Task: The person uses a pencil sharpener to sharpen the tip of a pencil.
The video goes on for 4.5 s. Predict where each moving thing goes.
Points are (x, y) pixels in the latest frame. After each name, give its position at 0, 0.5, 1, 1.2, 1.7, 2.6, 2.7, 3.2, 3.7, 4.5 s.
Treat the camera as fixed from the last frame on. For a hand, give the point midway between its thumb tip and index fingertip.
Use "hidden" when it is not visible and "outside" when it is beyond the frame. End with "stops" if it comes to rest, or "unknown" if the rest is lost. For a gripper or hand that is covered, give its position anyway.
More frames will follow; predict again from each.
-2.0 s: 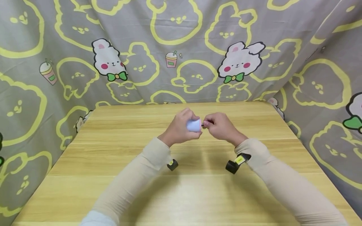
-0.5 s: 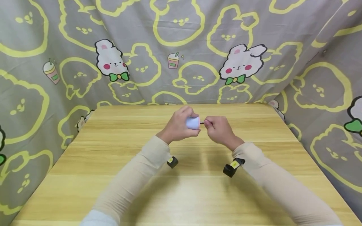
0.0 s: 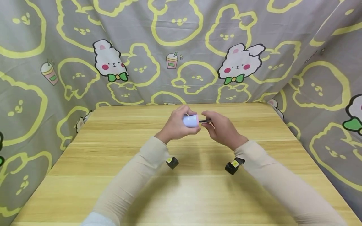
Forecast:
right hand: (202, 119) (206, 125) (206, 130) (205, 129) (201, 121) (207, 121) (207, 122) (206, 123) (200, 119) (204, 120)

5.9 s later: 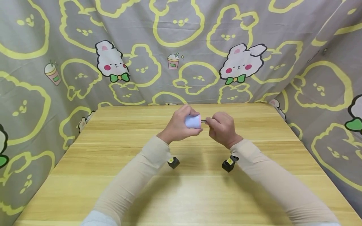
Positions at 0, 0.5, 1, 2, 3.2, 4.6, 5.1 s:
lavender pencil sharpener with pink lid: (193, 122) (190, 121) (190, 120) (191, 123) (194, 124) (186, 118) (186, 119)
right hand: (206, 119) (203, 121) (202, 121) (200, 124) (203, 124) (212, 120) (211, 120)

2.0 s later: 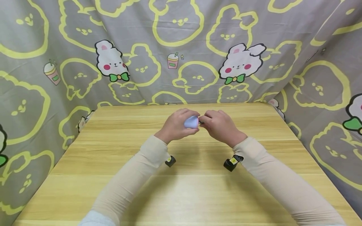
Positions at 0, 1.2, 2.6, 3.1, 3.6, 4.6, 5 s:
lavender pencil sharpener with pink lid: (191, 122) (193, 124) (186, 117) (186, 118) (186, 118) (184, 121) (181, 126)
black pencil: (206, 122) (207, 124) (209, 118) (210, 118) (212, 116) (223, 121) (232, 125)
left hand: (199, 123) (200, 124) (195, 118) (195, 119) (194, 119) (187, 121) (184, 126)
right hand: (200, 123) (203, 124) (212, 119) (211, 119) (212, 119) (223, 120) (232, 125)

